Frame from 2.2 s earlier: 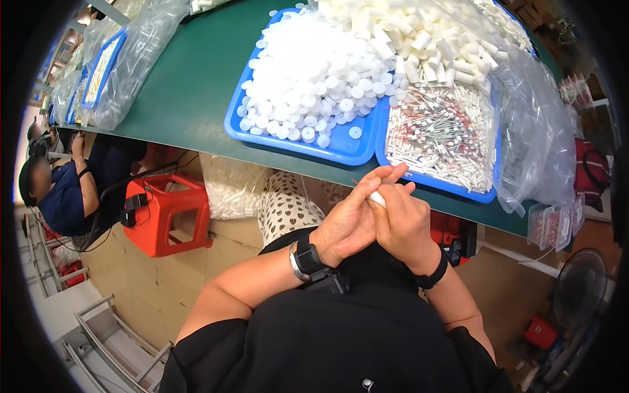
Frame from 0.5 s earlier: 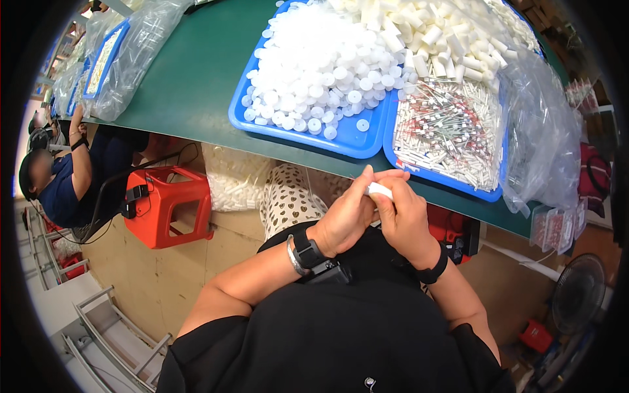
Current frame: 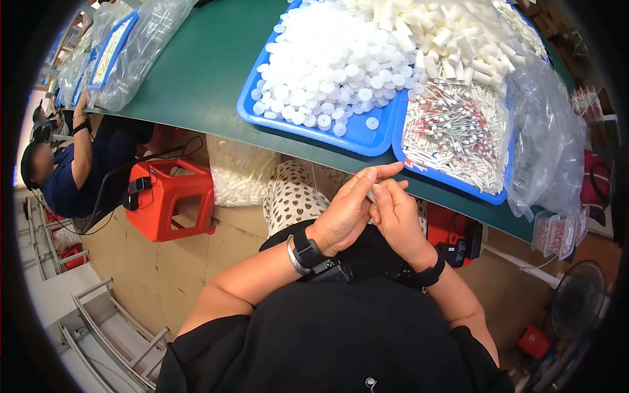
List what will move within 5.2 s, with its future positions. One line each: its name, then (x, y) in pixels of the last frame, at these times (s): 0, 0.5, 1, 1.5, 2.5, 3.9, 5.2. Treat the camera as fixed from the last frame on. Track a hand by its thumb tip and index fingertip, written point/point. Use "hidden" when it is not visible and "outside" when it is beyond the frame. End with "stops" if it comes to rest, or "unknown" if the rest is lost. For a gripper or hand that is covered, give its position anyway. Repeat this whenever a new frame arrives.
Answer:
translucent white disc: hidden hidden hidden hidden (420, 167) (413, 164) (408, 158)
thin white-sleeved pin: hidden hidden hidden hidden (453, 155) (423, 166) (422, 178)
left hand: (372, 166)/(400, 170) (353, 176)/(385, 186) (363, 165)/(369, 166) (367, 131)/(366, 117) (410, 158)/(426, 155) (408, 159)/(420, 158) (400, 149)/(413, 154)
right hand: (379, 185)/(368, 191) (362, 196)/(365, 200) (437, 166)/(442, 161) (465, 151)/(467, 150) (455, 153)/(453, 156) (431, 173)/(432, 170) (475, 170)/(477, 166)

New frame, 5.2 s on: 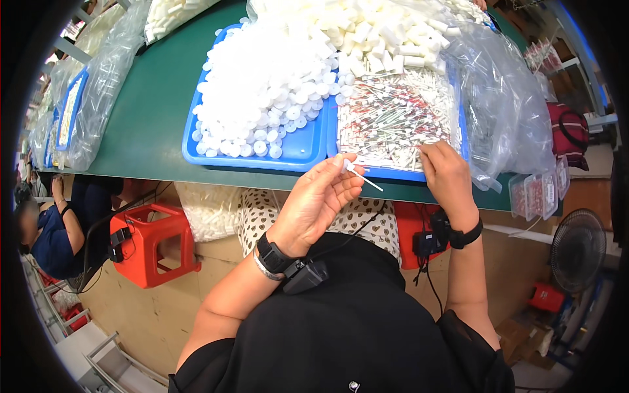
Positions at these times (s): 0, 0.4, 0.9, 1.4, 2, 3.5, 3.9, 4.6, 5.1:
translucent white disc: (347, 164) (348, 159) (349, 155) (362, 163) (338, 162) hidden hidden hidden hidden
thin white-sleeved pin: (366, 180) (370, 170) (371, 164) (368, 167) (355, 179) (378, 218) (372, 210) hidden hidden
white plastic cylinder: hidden hidden hidden hidden (381, 61) (363, 200) (352, 196) (342, 182) (348, 198)
left hand: (335, 157)/(353, 158) (338, 154)/(354, 148) (339, 151)/(355, 144) (355, 163)/(365, 145) (327, 155)/(346, 152) (363, 195)/(368, 180) (355, 185)/(361, 180) (345, 174)/(349, 173) (364, 201)/(371, 167)
right hand: (426, 157)/(427, 152) (440, 150)/(442, 140) (398, 176)/(401, 171) (375, 165)/(365, 178) (382, 64)/(384, 60) (385, 187)/(382, 182) (469, 142)/(479, 140) (364, 200)/(368, 180) (353, 203)/(350, 189)

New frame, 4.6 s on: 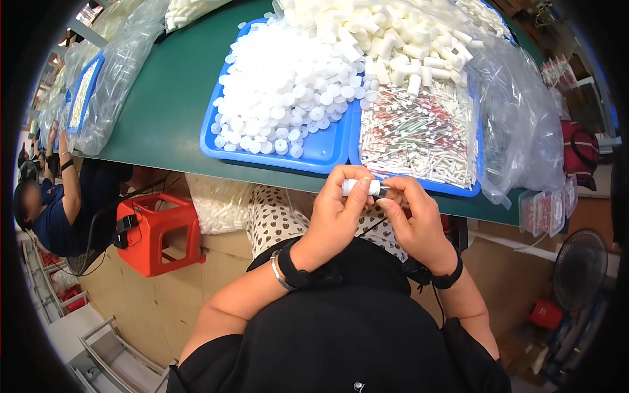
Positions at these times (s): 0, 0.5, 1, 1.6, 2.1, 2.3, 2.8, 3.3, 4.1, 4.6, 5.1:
white plastic cylinder: (362, 187) (366, 203) (369, 199) (364, 195) (360, 191) (352, 193) (342, 212) hidden hidden hidden hidden
left hand: (365, 180)/(368, 178) (381, 207)/(391, 173) (357, 181)/(383, 167) (345, 173)/(379, 169) (335, 175)/(368, 163) (328, 176)/(360, 165) (327, 198)/(356, 211) (323, 177)/(328, 178) (317, 142)/(312, 138) (346, 150)/(358, 144) (345, 157)/(361, 153)
right hand: (381, 205)/(386, 187) (370, 208)/(368, 194) (364, 202)/(367, 189) (359, 202)/(362, 183) (355, 196)/(356, 185) (358, 188)/(345, 197) (337, 219)/(342, 203) (418, 165)/(412, 155) (409, 163)/(407, 143) (389, 184)/(392, 180) (390, 185)/(392, 185)

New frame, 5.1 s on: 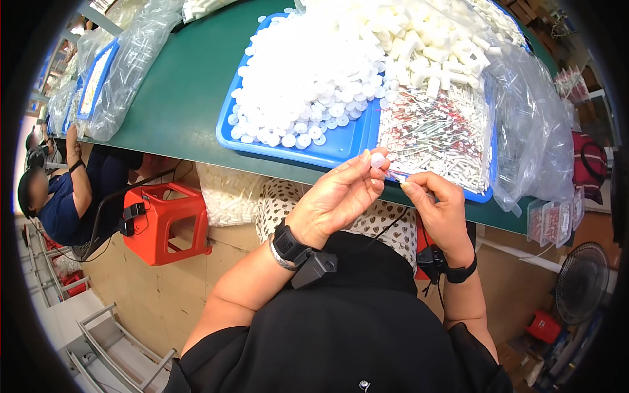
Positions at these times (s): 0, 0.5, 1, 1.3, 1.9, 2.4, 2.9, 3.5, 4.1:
translucent white disc: (377, 160) (378, 162) (391, 172) (390, 173) (353, 154) (358, 143) (379, 152) (374, 159) (368, 158)
thin white-sleeved pin: (398, 177) (396, 172) (400, 176) (395, 176) (373, 168) (381, 152) (390, 159) (381, 164) (385, 176)
left hand: (364, 155)/(379, 152) (364, 156)/(376, 157) (383, 172)/(397, 168) (380, 172)/(392, 170) (342, 153)/(357, 148) (350, 141)/(361, 134) (370, 151)/(379, 141) (370, 157)/(381, 151) (358, 150)/(374, 148)
right hand: (406, 186)/(409, 186) (409, 180)/(413, 181) (403, 187)/(409, 185) (399, 185)/(401, 182) (387, 149)/(392, 148) (399, 164)/(404, 160) (401, 165)/(403, 159) (385, 169)/(383, 171) (433, 105)/(434, 101)

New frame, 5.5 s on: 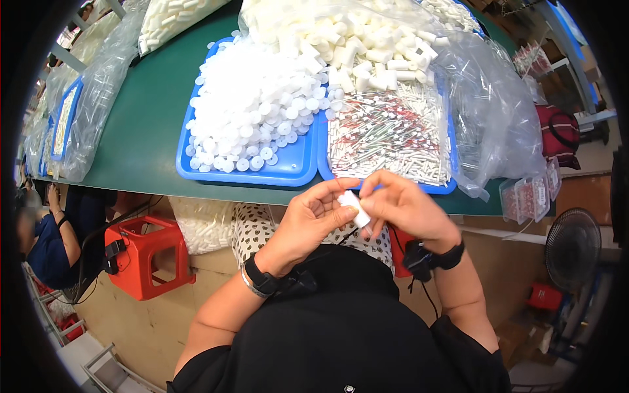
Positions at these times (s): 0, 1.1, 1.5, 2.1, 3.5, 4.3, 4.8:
white plastic cylinder: (354, 209) (328, 196) (323, 194) (334, 209) (329, 197) (321, 207) (316, 213)
left hand: (352, 205)/(357, 184) (332, 184)/(337, 187) (327, 184)/(329, 185) (354, 217)/(360, 185) (308, 178)/(344, 166) (296, 180)/(332, 170) (291, 195)/(316, 191)
right hand: (370, 193)/(368, 191) (369, 211)/(363, 186) (357, 215)/(354, 193) (351, 215)/(337, 199) (327, 201)/(332, 188) (336, 194)/(316, 215) (314, 220)/(318, 209)

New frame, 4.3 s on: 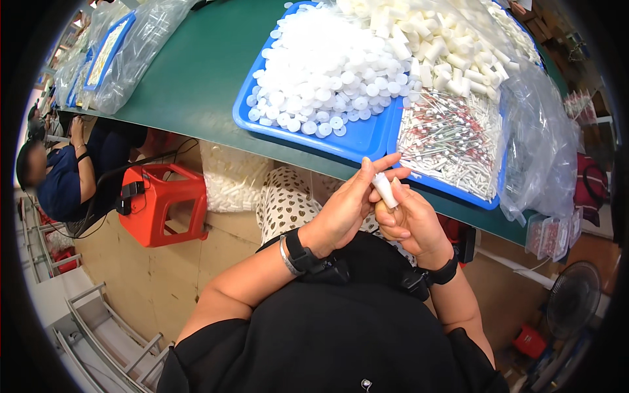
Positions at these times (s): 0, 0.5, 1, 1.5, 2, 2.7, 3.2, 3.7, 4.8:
translucent white disc: hidden hidden hidden hidden (383, 150) (389, 156) (390, 160) (397, 164) (386, 157)
thin red-tipped pin: hidden hidden hidden hidden (413, 167) (409, 171) (406, 171) (408, 172) (400, 175)
left hand: (364, 157)/(395, 157) (350, 171)/(372, 174) (335, 142)/(334, 129) (343, 130)/(342, 117) (371, 134)/(393, 143) (382, 148)/(396, 149) (382, 151)/(396, 150) (392, 157)/(403, 155) (376, 148)/(385, 148)
right hand: (397, 181)/(373, 198) (367, 202)/(372, 192) (382, 205)/(390, 190) (427, 159)/(428, 153) (425, 171)/(430, 164) (422, 179)/(427, 175) (418, 183)/(425, 182) (416, 181)/(423, 180) (427, 163)/(427, 161)

